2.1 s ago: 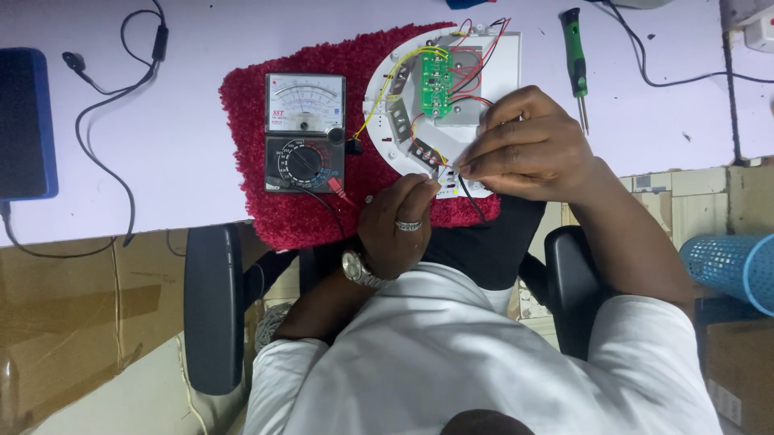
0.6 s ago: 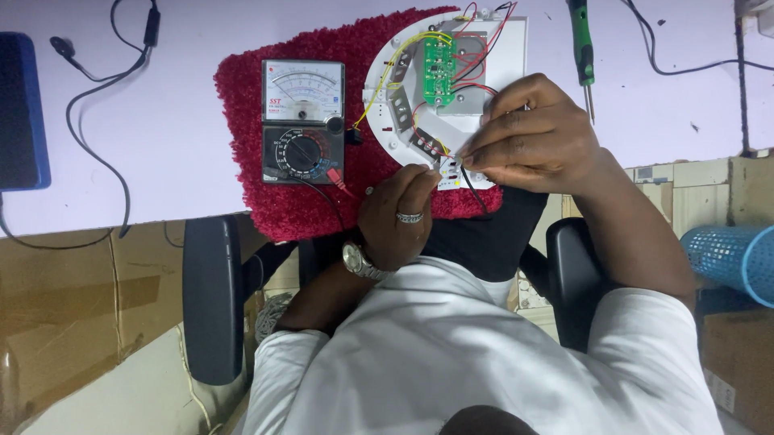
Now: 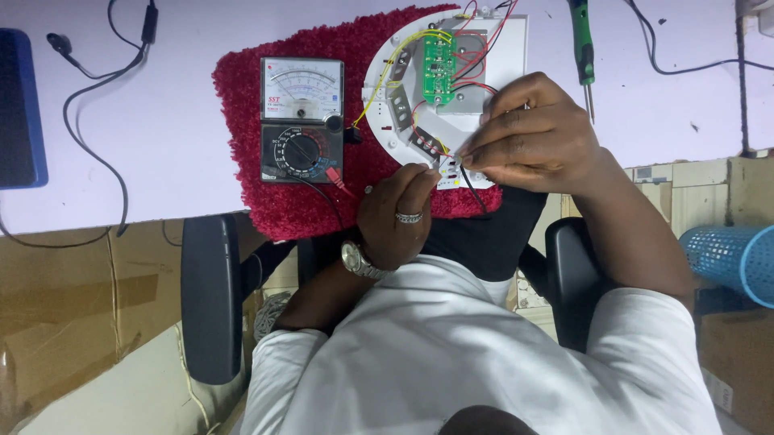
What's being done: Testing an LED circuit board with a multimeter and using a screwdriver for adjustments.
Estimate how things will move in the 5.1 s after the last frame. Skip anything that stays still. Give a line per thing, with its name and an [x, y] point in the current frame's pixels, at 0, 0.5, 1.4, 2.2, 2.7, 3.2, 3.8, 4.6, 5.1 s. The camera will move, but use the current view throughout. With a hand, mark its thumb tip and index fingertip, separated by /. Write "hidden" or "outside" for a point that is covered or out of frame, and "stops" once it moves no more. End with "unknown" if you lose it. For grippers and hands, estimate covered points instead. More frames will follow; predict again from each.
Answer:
small white LED board: [449, 173] [449, 173] [449, 173] [449, 173] [449, 173] [449, 173] [444, 168] [458, 181] [468, 177]
red multimeter probe: [434, 170] [434, 171] [435, 173] [409, 222] [335, 259] hidden hidden hidden hidden
black multimeter probe: [462, 167] [461, 167] [463, 168] [434, 233] [343, 292] hidden hidden hidden hidden
left hand: [426, 180]/[434, 174] [425, 182]/[435, 174] [427, 185]/[433, 179] [408, 238]/[407, 234] [326, 275]/[315, 262] [298, 113]/[292, 105] [352, 16]/[369, 26] [466, 143]/[466, 123] [466, 154]/[426, 158]
right hand: [473, 170]/[466, 163] [474, 170]/[467, 163] [479, 169]/[471, 163] [462, 262]/[447, 255] [478, 254]/[482, 251] [467, 181]/[491, 174] [427, 178]/[460, 155] [482, 276]/[506, 229] [499, 167]/[517, 114]

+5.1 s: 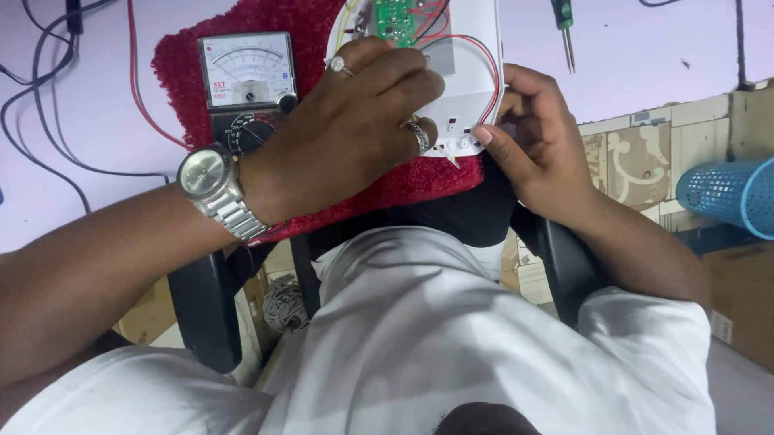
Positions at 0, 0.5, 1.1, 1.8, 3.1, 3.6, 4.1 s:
white lamp housing with green circuit board: [418, 65] [390, 77] stops
left hand: [442, 124]/[399, 134] [407, 121]/[384, 148] [403, 107]/[414, 124] [422, 103]/[424, 131] [427, 109]/[420, 140] [414, 111]/[417, 136] [429, 114]/[427, 132]
right hand: [481, 134]/[497, 72] [465, 142]/[474, 84] [457, 148]/[469, 92] [466, 134]/[470, 95] [473, 131]/[468, 100] [467, 125]/[469, 99] [457, 135]/[467, 101]

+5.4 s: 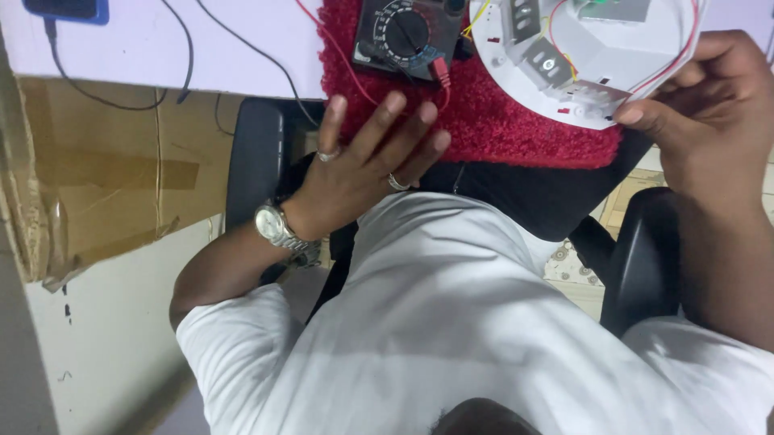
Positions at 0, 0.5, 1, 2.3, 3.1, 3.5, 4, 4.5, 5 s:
white lamp housing with green circuit board: [587, 22] [612, 36] [634, 30] [595, 14] [592, 26] stops
small white LED board: [597, 97] [597, 97] [597, 97] [597, 97] [608, 93] [607, 92] [607, 91] [604, 91] [613, 91]
left hand: [428, 159]/[440, 130] [370, 102]/[393, 113] [419, 167]/[429, 159] [572, 142]/[591, 123] [577, 104]/[600, 82] [578, 101]/[596, 86] [578, 94]/[584, 86] [572, 97]/[596, 79] [580, 93]/[604, 80]
right hand: [615, 109]/[668, 57] [754, 67]/[758, 81] [772, 35]/[736, 32] [685, 66]/[668, 53] [633, 86]/[659, 59] [640, 80]/[656, 62] [626, 89]/[654, 62] [622, 81]/[652, 65] [629, 84]/[652, 62]

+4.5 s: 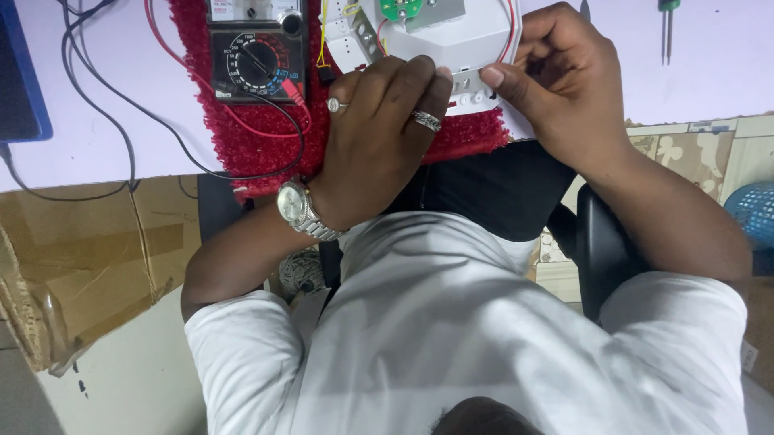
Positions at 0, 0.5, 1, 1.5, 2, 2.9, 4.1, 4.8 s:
white lamp housing with green circuit board: [422, 28] [422, 26] [422, 25] [427, 24] [424, 27] [428, 18] [426, 4] [426, 4]
small white LED board: [467, 82] [474, 81] [478, 80] [483, 78] [478, 82] [468, 78] [475, 76] [475, 76]
green and black screwdriver: [668, 10] [668, 10] [668, 10] [668, 10] [668, 10] [668, 10] [668, 10] outside
left hand: [436, 94]/[444, 75] [441, 90]/[452, 74] [444, 85]/[455, 73] [452, 83]/[463, 71] [461, 79]/[452, 71] [440, 62]/[483, 0] [453, 67]/outside [451, 70]/[481, 12]
right hand: [486, 69]/[509, 48] [490, 71]/[506, 45] [503, 63]/[506, 44] [509, 53]/[510, 42] [494, 67]/[505, 47] [485, 71]/[508, 48] [538, 66]/[539, 60] outside

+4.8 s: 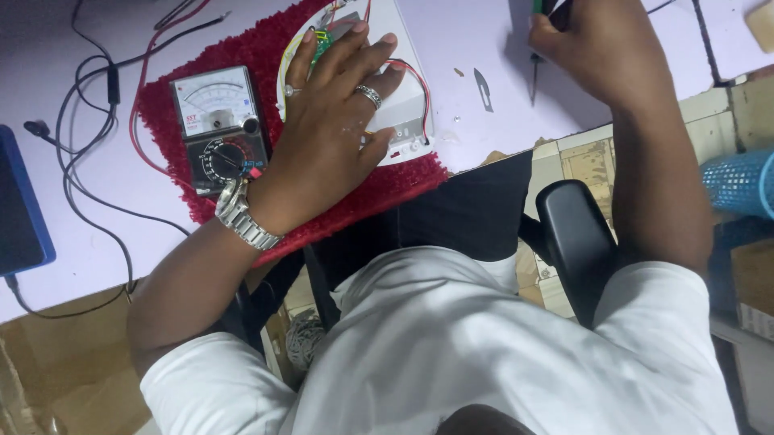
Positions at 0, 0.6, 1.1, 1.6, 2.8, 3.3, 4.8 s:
green and black screwdriver: [539, 27] [528, 52] [522, 55] [513, 58] [478, 76] [466, 87] [455, 100]
tiny silver screw: [457, 118] [457, 118] [457, 118] [451, 120] [413, 156] [406, 167] [385, 146]
left hand: [389, 130]/[399, 85] [392, 128]/[402, 80] [392, 127]/[403, 82] [392, 126]/[404, 79] [407, 171]/[411, 151] [413, 164]/[406, 168] [383, 120]/[380, 88]
right hand: [536, 28]/[542, 17] [529, 49]/[580, 8] [523, 55]/[581, 12] [513, 58]/[569, 16] [487, 74]/[558, 1] [477, 83]/[543, 18] [464, 95]/[527, 47]

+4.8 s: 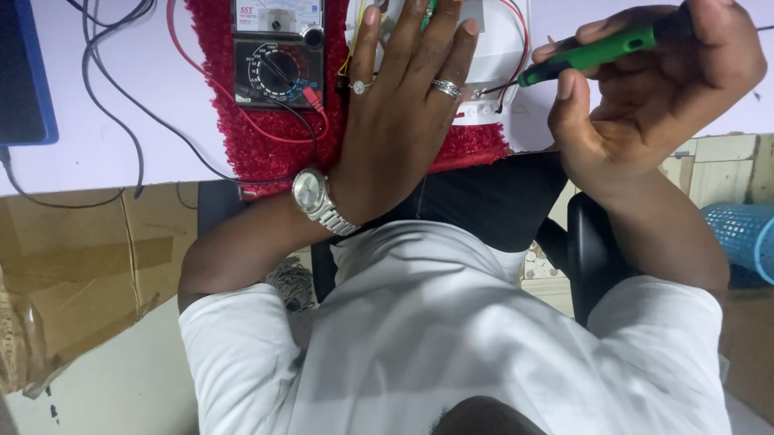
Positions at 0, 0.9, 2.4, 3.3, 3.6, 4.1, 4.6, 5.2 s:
green and black screwdriver: [587, 57] [559, 58] [541, 47] [528, 60] [529, 63] [533, 52] [537, 56] [546, 39]
left hand: [460, 69]/[475, 28] [461, 63]/[470, 28] [459, 60]/[475, 28] [460, 68]/[471, 32] [439, 75]/[476, 26] [446, 75]/[477, 22] [447, 75]/[476, 24] [434, 69]/[475, 20]
right hand: [572, 59]/[704, 9] [523, 67]/[566, 18] [507, 74]/[541, 5] [498, 94]/[522, 11] [488, 104]/[526, 7] [499, 76]/[530, 0] [504, 78]/outside [514, 61]/outside

